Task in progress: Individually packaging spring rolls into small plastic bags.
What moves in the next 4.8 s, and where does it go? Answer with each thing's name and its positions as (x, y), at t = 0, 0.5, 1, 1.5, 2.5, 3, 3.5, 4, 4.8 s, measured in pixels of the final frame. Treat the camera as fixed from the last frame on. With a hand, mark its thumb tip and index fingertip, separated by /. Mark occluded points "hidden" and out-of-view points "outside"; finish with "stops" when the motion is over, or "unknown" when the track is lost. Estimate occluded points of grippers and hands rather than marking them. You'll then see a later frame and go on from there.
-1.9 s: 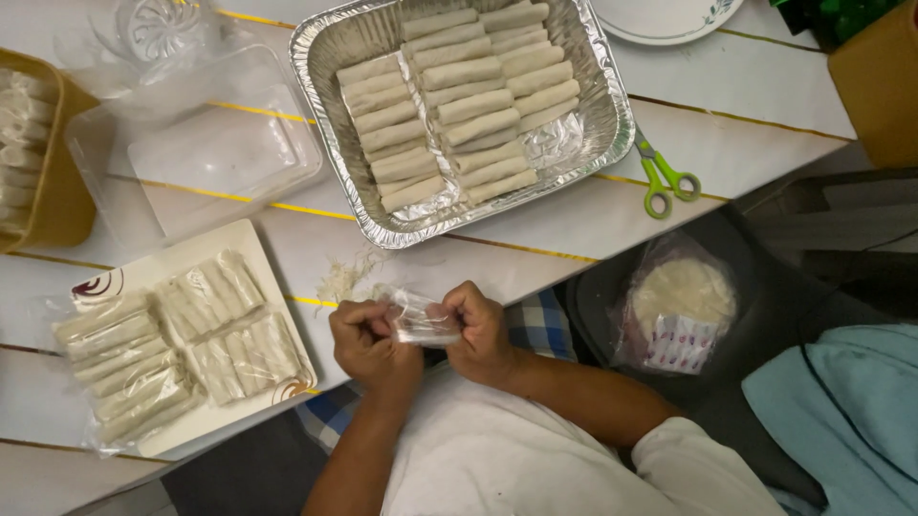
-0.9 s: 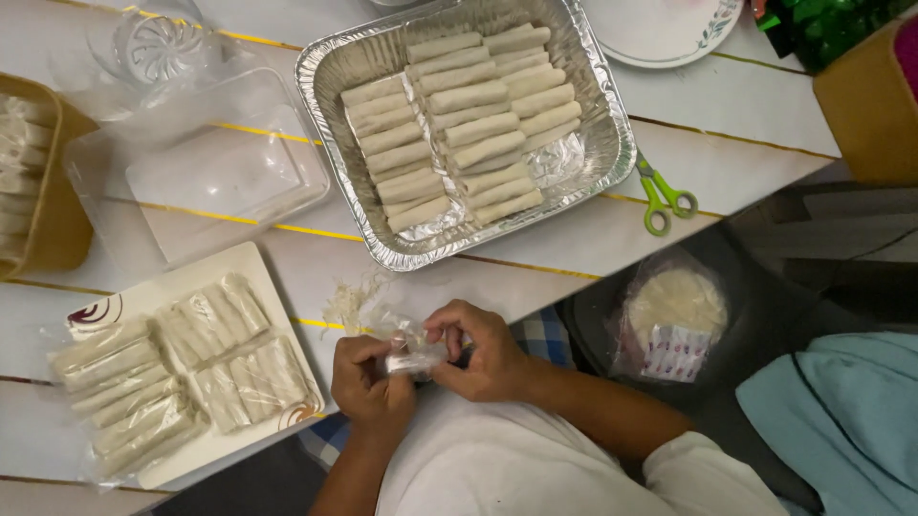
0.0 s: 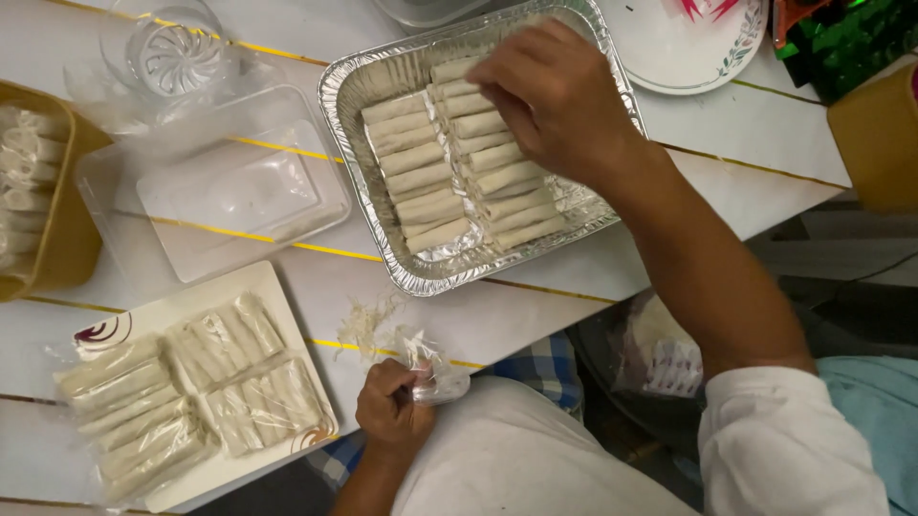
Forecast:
small clear plastic bag: (430, 368) (429, 365) (427, 366) (427, 365) (426, 366) (423, 365) (404, 363) (445, 366) (478, 378)
uncooked spring roll: (393, 107) (393, 107) (393, 107) (393, 107) (381, 112) (358, 100) (428, 236) (488, 340) (523, 354)
left hand: (428, 370)/(415, 377) (426, 368)/(413, 376) (424, 367)/(412, 375) (424, 367)/(412, 373) (421, 367)/(411, 372) (416, 373)/(410, 374) (394, 357)/(382, 364) (435, 349)/(413, 344) (455, 380)/(456, 386)
right hand: (479, 80)/(474, 82) (436, 47)/(416, 43) (426, 86)/(410, 96) (417, 90)/(397, 104) (397, 97)/(388, 100) (366, 100)/(368, 86) (431, 244)/(425, 227) (469, 385)/(466, 311) (524, 377)/(516, 336)

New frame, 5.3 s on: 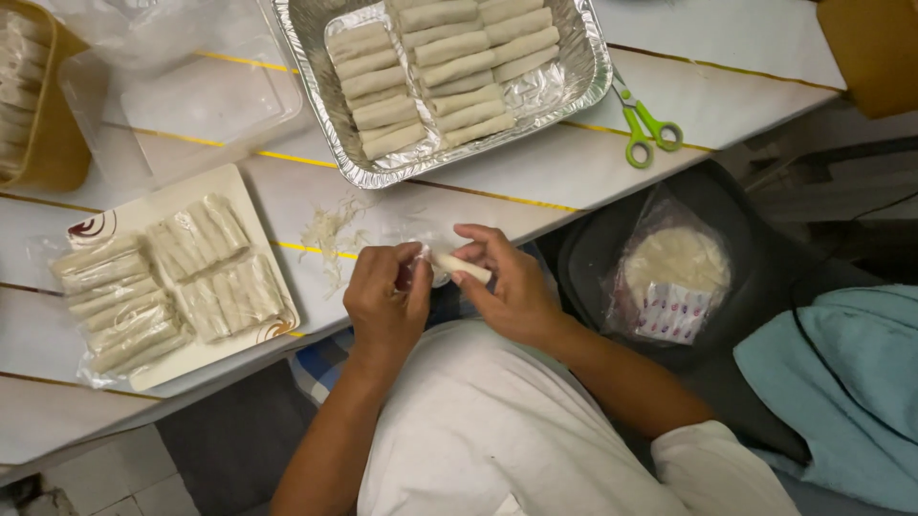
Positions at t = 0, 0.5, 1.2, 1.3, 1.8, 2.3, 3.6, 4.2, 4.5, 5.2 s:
small clear plastic bag: (422, 249) (420, 243) (423, 237) (422, 236) (408, 238) (416, 236) (404, 263) (383, 271) (379, 275) (409, 256)
uncooked spring roll: (462, 267) (453, 265) (440, 252) (439, 248) (423, 252) (426, 250) (394, 265) (379, 270) (367, 279) (403, 263)
left hand: (419, 252)/(419, 247) (436, 269)/(430, 252) (418, 267)/(423, 251) (419, 267)/(424, 248) (421, 272)/(419, 255) (422, 278)/(403, 254) (430, 306)/(426, 293) (414, 311)/(407, 305) (409, 310)/(402, 307) (365, 254)/(348, 230)
right hand: (456, 276)/(458, 229) (447, 269)/(440, 242) (450, 258)/(462, 247) (451, 257)/(461, 246) (433, 277)/(439, 259) (448, 264)/(456, 252) (434, 287)/(434, 272) (397, 296)/(388, 276) (389, 302)/(391, 268) (421, 270)/(405, 255)

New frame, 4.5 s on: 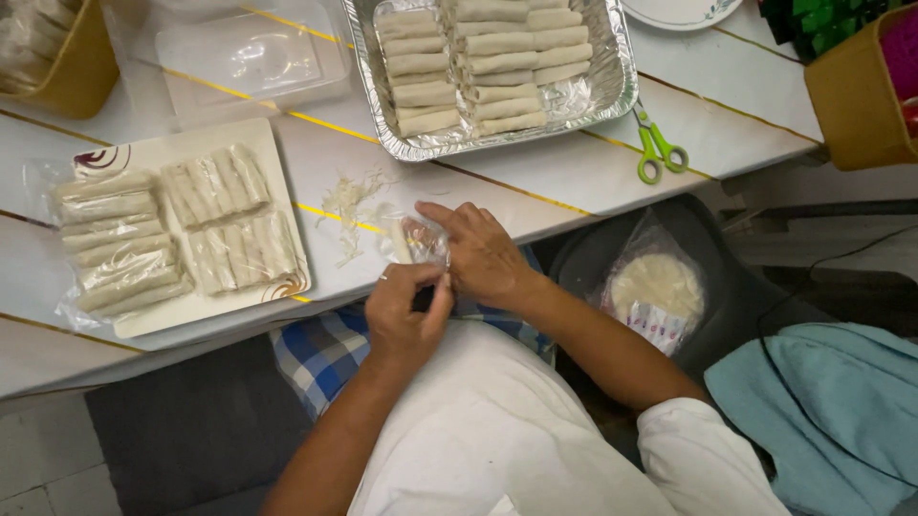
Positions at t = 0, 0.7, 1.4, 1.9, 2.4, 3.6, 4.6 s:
small clear plastic bag: (413, 238) (444, 225) (467, 223) (479, 213) (476, 218) (462, 216) (488, 208)
uncooked spring roll: (400, 241) (440, 229) (465, 228) (471, 210) (471, 216) (463, 205) (481, 210)
left hand: (441, 275)/(437, 270) (398, 218)/(384, 193) (426, 222)/(428, 223) (422, 207)/(420, 206) (429, 214)/(429, 217) (425, 213)/(420, 196) (450, 220)/(452, 203)
right hand: (416, 269)/(421, 236) (456, 238)/(444, 221) (469, 224)/(462, 199) (479, 221)/(471, 194) (477, 226)/(468, 204) (484, 238)/(457, 222) (501, 237)/(492, 204)

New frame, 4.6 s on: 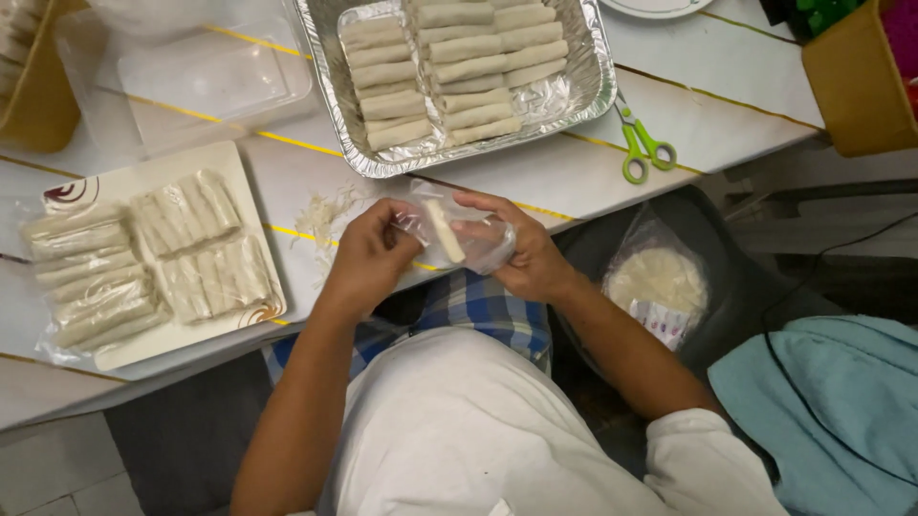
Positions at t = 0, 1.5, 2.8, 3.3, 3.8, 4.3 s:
small clear plastic bag: (452, 226) (436, 245) (415, 254) (413, 251) (415, 248) (424, 249)
uncooked spring roll: (445, 229) (433, 240) (413, 242) stops
left hand: (417, 239)/(419, 221) (391, 241)/(384, 244) (418, 289)/(378, 265) (425, 291)/(406, 291) (437, 290)/(414, 286) (449, 305)/(438, 297)
right hand: (464, 258)/(451, 226) (438, 274)/(450, 264) (426, 277)/(424, 284) (426, 294)/(414, 284) (431, 285)/(430, 289) (446, 300)/(433, 243)

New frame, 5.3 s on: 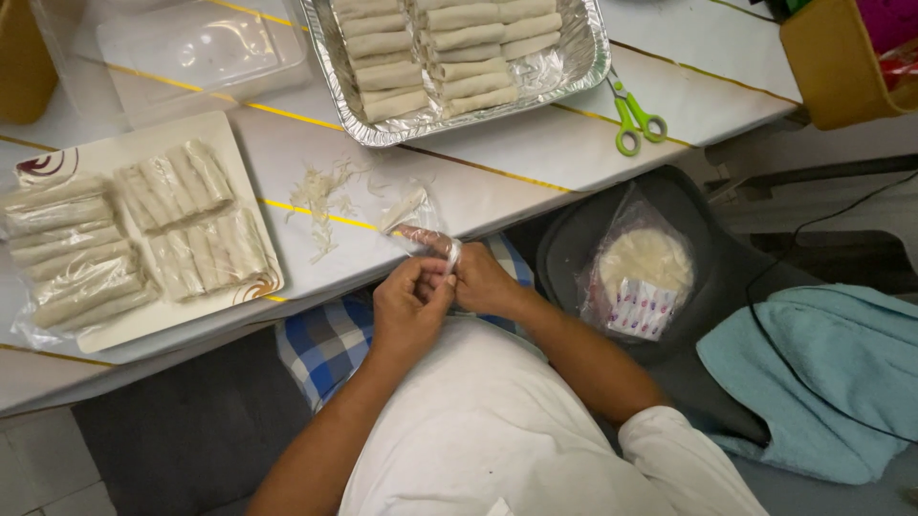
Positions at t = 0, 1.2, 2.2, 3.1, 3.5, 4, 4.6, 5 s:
small clear plastic bag: (416, 222) (396, 208) (406, 197) (415, 206) (412, 207) (414, 206) stops
uncooked spring roll: (403, 209) (385, 195) (388, 185) (384, 187) (382, 187) (384, 187) stops
left hand: (450, 279)/(446, 270) (431, 268)/(424, 263) (441, 244)/(435, 239) (428, 239)/(428, 240) stops
right hand: (419, 281)/(407, 248) (405, 266)/(372, 225) (431, 242)/(437, 250) outside outside (407, 3)/(380, 8) outside outside

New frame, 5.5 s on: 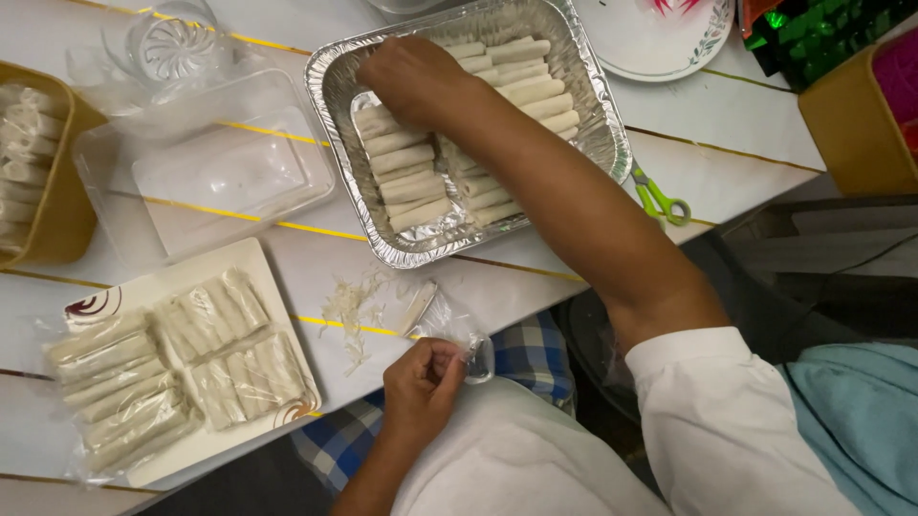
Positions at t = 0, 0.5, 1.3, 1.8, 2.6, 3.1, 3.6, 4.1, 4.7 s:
small clear plastic bag: (446, 322) (446, 324) (447, 327) (448, 324) (458, 348) (466, 337) (460, 331) (459, 332) (465, 345)
uncooked spring roll: (417, 307) (417, 307) (418, 309) (420, 309) (441, 334) (439, 329) (435, 324) (436, 323) (440, 334)
uncooked spring roll: (379, 115) (375, 117) (347, 83) (511, 285) (497, 379) (492, 340) (476, 332) (469, 334) (474, 343)
left hand: (459, 357)/(460, 355) (458, 358)/(459, 357) (457, 357)/(459, 356) (454, 352)/(446, 353) (481, 390)/(478, 385) (503, 370)/(500, 359) (497, 361)/(495, 351) (503, 379)/(512, 373) (480, 383)/(476, 380)
right hand: (408, 84)/(372, 91) (400, 103)/(392, 113) (358, 89)/(333, 66) (527, 286)/(505, 241) (510, 389)/(504, 368) (508, 346)/(506, 337) (499, 360)/(493, 335) (485, 363)/(489, 341) (502, 356)/(496, 358)

